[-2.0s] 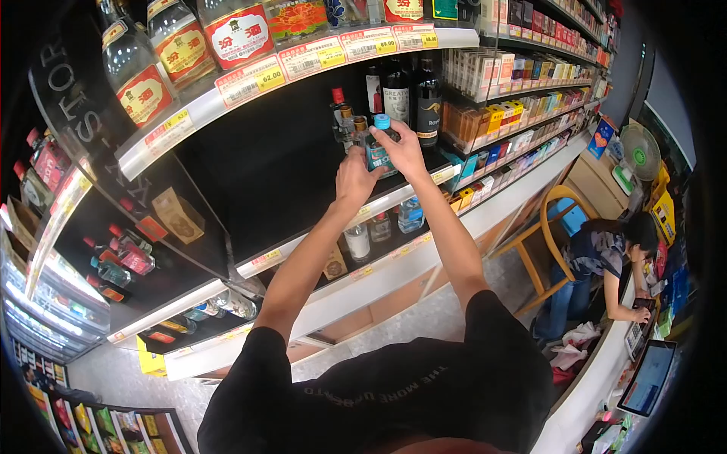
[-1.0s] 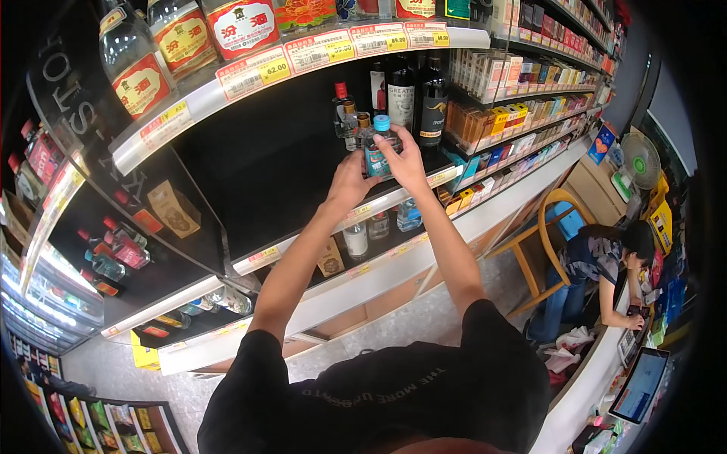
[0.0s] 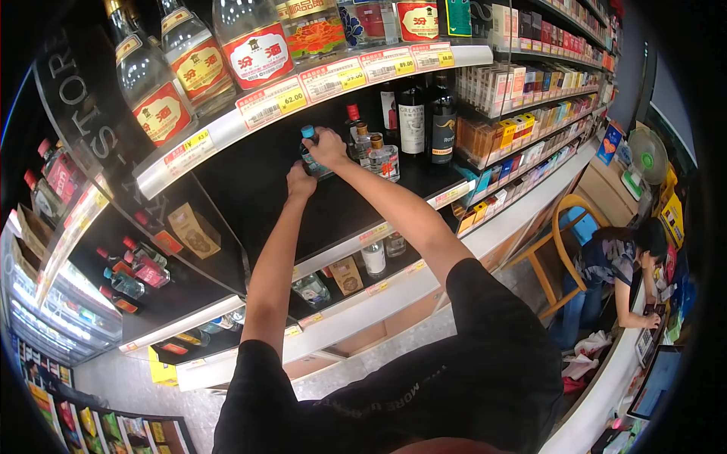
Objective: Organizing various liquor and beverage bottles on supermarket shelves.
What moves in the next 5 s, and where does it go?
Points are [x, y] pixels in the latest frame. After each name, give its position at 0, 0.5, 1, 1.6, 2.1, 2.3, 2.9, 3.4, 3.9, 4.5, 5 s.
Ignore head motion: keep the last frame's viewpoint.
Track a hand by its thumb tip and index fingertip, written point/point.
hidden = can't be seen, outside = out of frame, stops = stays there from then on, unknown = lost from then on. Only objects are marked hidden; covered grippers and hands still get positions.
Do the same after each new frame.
brown paper package: [194, 232] [194, 232] [194, 232] [194, 232] [193, 228] [194, 226] [199, 215] [163, 289] [245, 298] [319, 170] [316, 166]
left hand: [317, 174]/[305, 163] [313, 177]/[303, 165] [316, 297]/[306, 277] [273, 363]/[261, 353] [200, 281]/[188, 267] [207, 261]/[190, 242] [222, 240]/[213, 223] [185, 295]/[167, 282] [282, 313]/[257, 292] [332, 198]/[308, 175] [330, 190]/[310, 176]
right hand: [303, 141]/[313, 137] [302, 141]/[317, 121] [316, 282]/[307, 275] [243, 370]/[234, 369] [194, 247]/[198, 224] [194, 230]/[204, 206] [195, 225]/[214, 198] [160, 294]/[161, 269] [246, 306]/[243, 272] [318, 155]/[323, 149] [317, 150]/[318, 147]

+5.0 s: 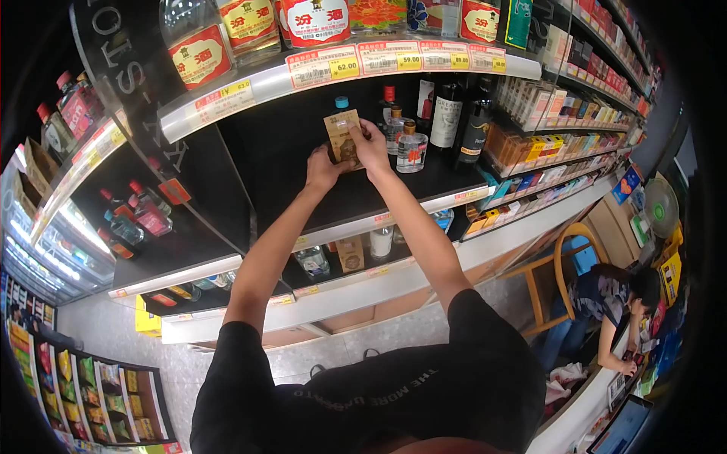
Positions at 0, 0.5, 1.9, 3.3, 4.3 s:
dark red-capped bottle with orange label: [169, 187] [169, 187] [169, 187] [181, 177] [159, 266]
left hand: [353, 165]/[335, 148] [354, 164]/[337, 149] [276, 323]/[275, 309] [196, 236]/[194, 220] [188, 278]/[179, 264]
right hand: [349, 123]/[350, 121] [357, 131]/[363, 122] [286, 316]/[284, 315] [157, 164]/[178, 152] [145, 280]/[146, 257]

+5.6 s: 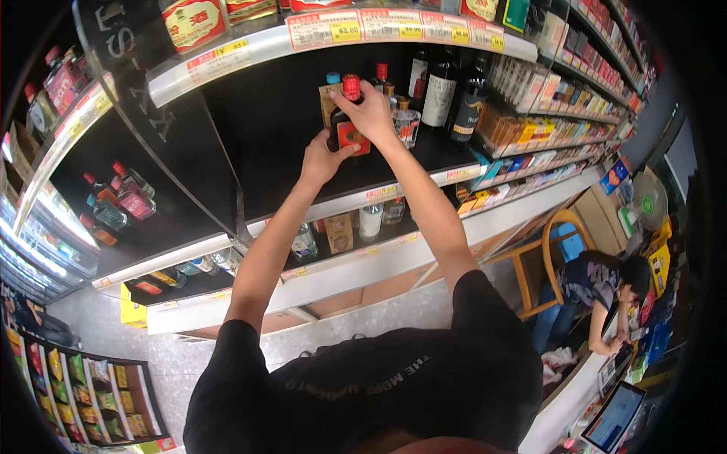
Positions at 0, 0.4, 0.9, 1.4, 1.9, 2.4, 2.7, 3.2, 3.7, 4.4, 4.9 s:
pink-labelled bottle: [134, 200] [134, 200] [134, 200] [134, 200] [134, 200] [134, 200] [141, 193] [146, 188] [133, 236] [281, 205] [286, 126]
left hand: [356, 148]/[335, 137] [364, 147]/[337, 135] [362, 150]/[340, 137] [336, 191]/[319, 165] [310, 309]/[305, 300] [162, 254]/[156, 241] [144, 200]/[128, 188] [160, 206]/[153, 198] [149, 246]/[140, 236] [289, 229]/[267, 207] [284, 142]/[270, 129]
right hand: [333, 96]/[350, 97] [337, 95]/[354, 95] [358, 121]/[377, 96] [363, 171]/[366, 152] [276, 305]/[271, 305] [152, 243]/[146, 232] [125, 187]/[136, 161] [126, 187]/[141, 173] [119, 247]/[125, 234] [261, 185]/[281, 175] [256, 109]/[281, 96]

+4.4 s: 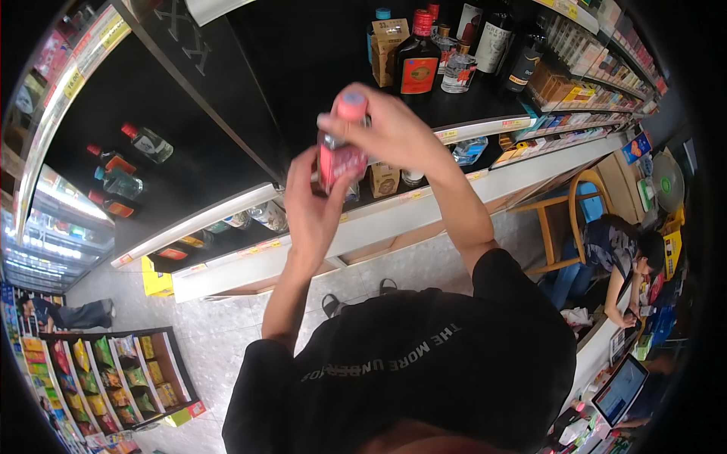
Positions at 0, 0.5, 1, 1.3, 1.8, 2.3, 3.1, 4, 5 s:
pink-labelled bottle: [342, 148] [325, 64] [326, 58] [324, 54] [312, 41] [325, 56] stops
clear red-capped bottle with grey label: [149, 143] [149, 143] [149, 143] [149, 143] [149, 143] [149, 143] [149, 143] [166, 130] [300, 183]
left hand: [349, 174]/[322, 150] [323, 81]/[305, 68] [325, 75]/[314, 59] [329, 74]/[317, 55] [336, 68]/[322, 54] [358, 231]/[344, 213] [159, 166]/[145, 156] [179, 146]/[165, 141] [328, 207]/[296, 189]
right hand: [324, 124]/[342, 114] [294, 45]/[319, 32] [305, 33]/[329, 27] [305, 30]/[331, 24] [308, 36]/[330, 14] [334, 226]/[327, 225] [144, 147]/[148, 121] [143, 119]/[156, 113] [281, 188]/[286, 157]

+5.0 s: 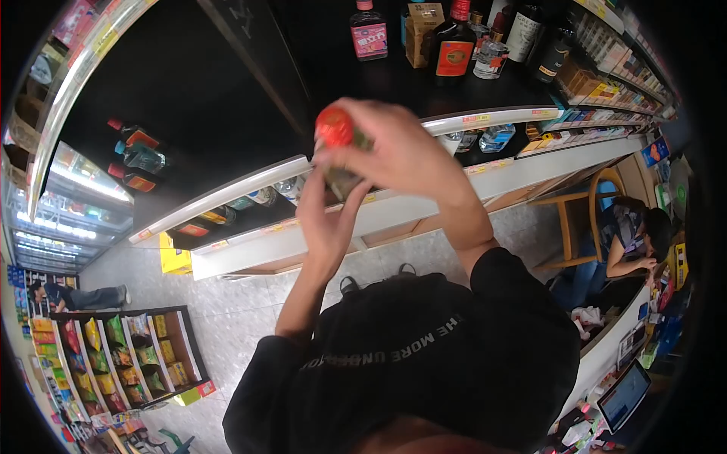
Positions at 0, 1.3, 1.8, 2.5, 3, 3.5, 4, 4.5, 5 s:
clear red-capped bottle with grey label: [340, 157] [377, 51] stops
small dark red-capped bottle with orange label: [134, 179] [134, 179] [134, 179] [134, 179] [134, 179] [134, 179] [134, 179] [149, 168] [140, 178]
left hand: [364, 183]/[332, 164] [369, 73]/[362, 57] [371, 74]/[364, 55] [384, 145]/[371, 116] [364, 225]/[349, 207] [272, 239]/[256, 222] [144, 181]/[126, 176] [170, 173]/[156, 165] [161, 183]/[147, 178]
right hand: [325, 157]/[329, 128] [359, 24]/[380, 24] [364, 25]/[382, 17] [391, 161]/[381, 153] [348, 234]/[337, 227] [262, 253]/[249, 247] [136, 171]/[136, 151] [131, 169]/[142, 146] [125, 183]/[138, 165]

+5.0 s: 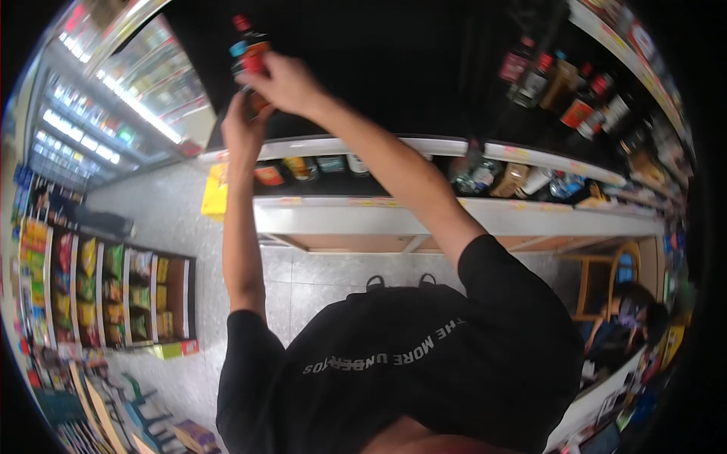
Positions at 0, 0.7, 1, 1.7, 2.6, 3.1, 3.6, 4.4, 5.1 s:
small dark red-capped bottle with orange label: [257, 89] [545, 166] [563, 117] [545, 99] [552, 105] stops
blue-capped bottle with teal label: [239, 57] [239, 57] [239, 57] [239, 57] [239, 57] [239, 57] [239, 57] [258, 71] [268, 72]
left hand: [270, 107]/[251, 96] [518, 195]/[508, 170] [547, 131]/[535, 109] [529, 111]/[518, 96] [521, 116]/[517, 95] [478, 242]/[478, 227] [446, 236]/[444, 227] [261, 82]/[238, 70] [280, 84]/[260, 77]
right hand: [236, 85]/[255, 75] [543, 170]/[543, 155] [565, 102]/[562, 93] [536, 78]/[539, 79] [558, 101]/[571, 86] [491, 223]/[485, 216] [429, 222]/[424, 218] [261, 67]/[270, 45] [246, 59]/[267, 51]

